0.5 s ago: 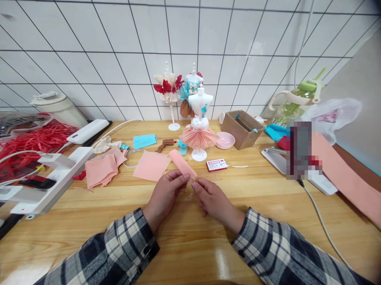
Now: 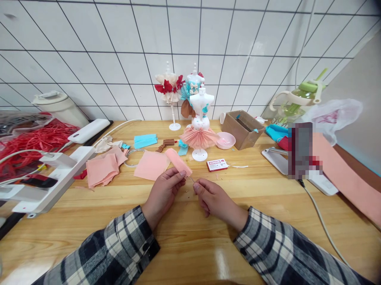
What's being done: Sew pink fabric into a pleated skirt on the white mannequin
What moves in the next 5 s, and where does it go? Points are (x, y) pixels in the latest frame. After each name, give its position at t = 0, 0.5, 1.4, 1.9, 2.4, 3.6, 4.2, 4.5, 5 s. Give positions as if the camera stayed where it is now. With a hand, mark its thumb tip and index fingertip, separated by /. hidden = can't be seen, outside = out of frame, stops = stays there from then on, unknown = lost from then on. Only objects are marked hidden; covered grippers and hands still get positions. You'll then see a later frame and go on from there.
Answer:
left hand: (187, 174)/(186, 173) (190, 177)/(189, 177) (191, 179)/(190, 177) (188, 175)/(188, 174) (187, 174)/(185, 173) (192, 176)/(190, 178) (192, 177)/(191, 180) (191, 177)/(190, 180) (190, 176)/(188, 177)

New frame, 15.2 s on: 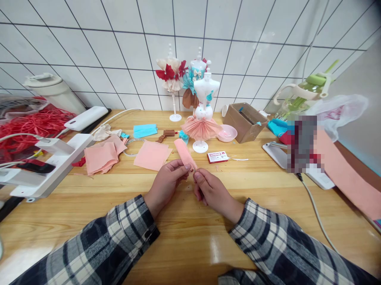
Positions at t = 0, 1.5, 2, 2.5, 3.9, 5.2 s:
folded pink fabric strip: (185, 154) (185, 155) (185, 155) (184, 154) (188, 159) (191, 162)
small metal thread snips: (195, 173) (195, 173) (195, 175) (205, 173) (205, 168) (211, 171)
right hand: (194, 173)/(194, 183) (195, 172)/(195, 184) (194, 174)/(196, 186) (195, 174)/(198, 178) (199, 175)/(203, 178) (198, 175)/(200, 178)

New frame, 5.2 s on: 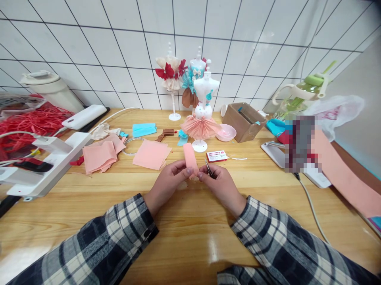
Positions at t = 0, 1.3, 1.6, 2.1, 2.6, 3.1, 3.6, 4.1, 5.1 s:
folded pink fabric strip: (190, 161) (178, 154) (178, 154) stops
small metal thread snips: (210, 170) (193, 175) stops
left hand: (195, 169)/(197, 169) (190, 164)/(187, 164) stops
right hand: (197, 174)/(199, 177) (189, 180)/(192, 187) (190, 179)/(192, 187) (191, 177)/(192, 186) (191, 177)/(193, 186) (192, 177)/(194, 186) (192, 176)/(195, 187) stops

